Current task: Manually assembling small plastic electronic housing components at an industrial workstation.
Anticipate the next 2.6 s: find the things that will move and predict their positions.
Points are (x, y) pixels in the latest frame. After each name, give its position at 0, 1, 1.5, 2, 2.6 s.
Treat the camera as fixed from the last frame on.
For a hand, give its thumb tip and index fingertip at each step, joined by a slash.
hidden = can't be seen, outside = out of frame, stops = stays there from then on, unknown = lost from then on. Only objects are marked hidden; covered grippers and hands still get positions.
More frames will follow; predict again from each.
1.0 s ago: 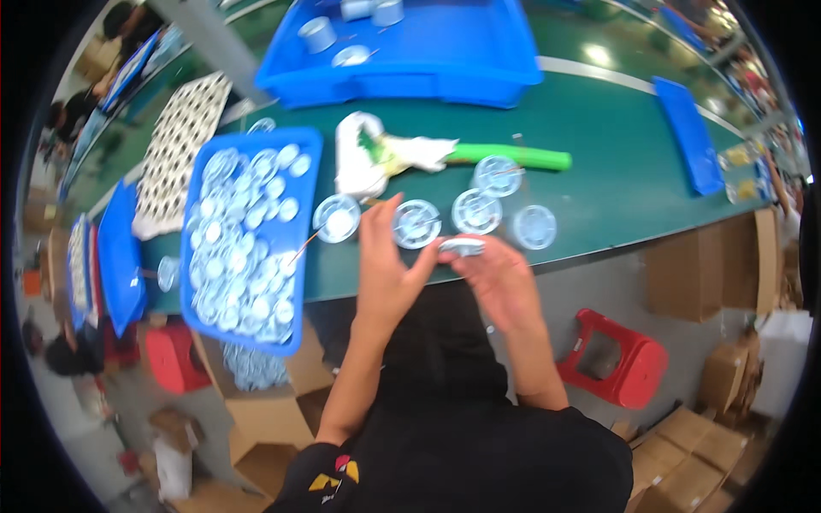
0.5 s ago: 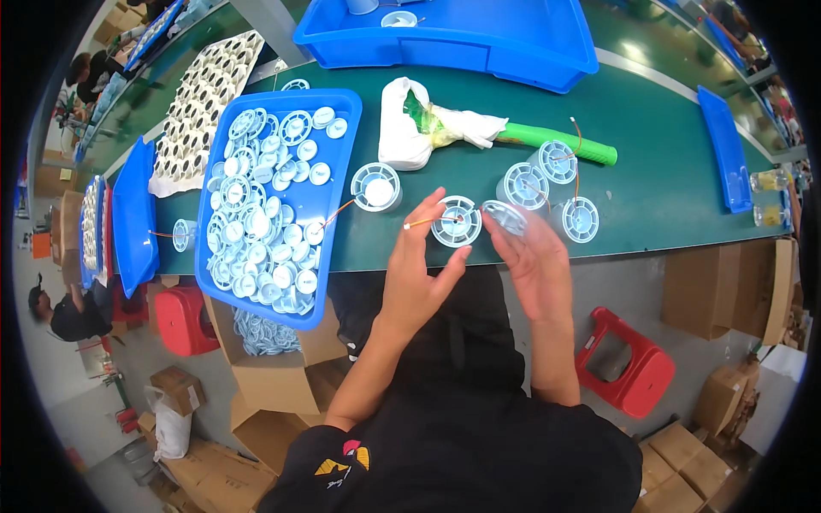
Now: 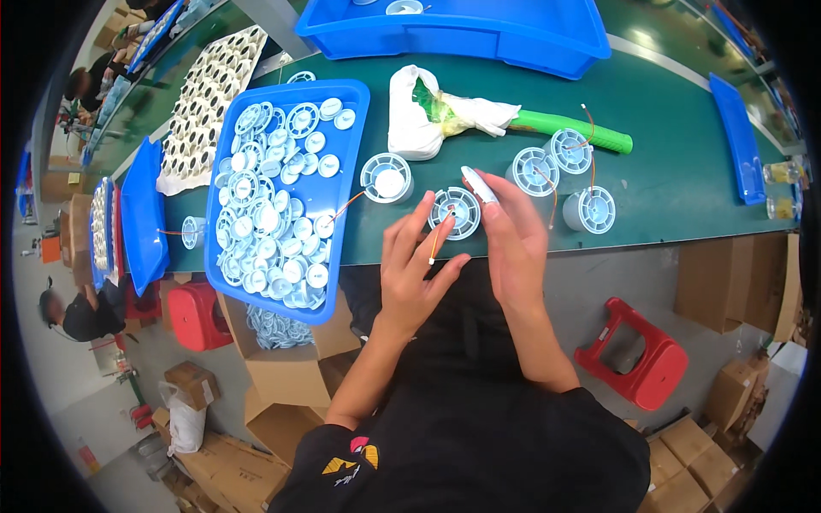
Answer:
light blue spoked round cap with white center: (478, 185) (460, 224) (462, 227) (461, 229) (468, 222)
light blue cylindrical housing with orange wire: (454, 213) (458, 231) (461, 233) (460, 235) (467, 231)
left hand: (463, 257)/(449, 217) (473, 249)/(439, 200) (471, 255)/(446, 201) (487, 257)/(441, 196) (491, 240)/(446, 197)
right hand: (491, 205)/(485, 174) (456, 257)/(468, 208) (465, 260)/(467, 202) (467, 261)/(466, 203) (485, 123)/(470, 85)

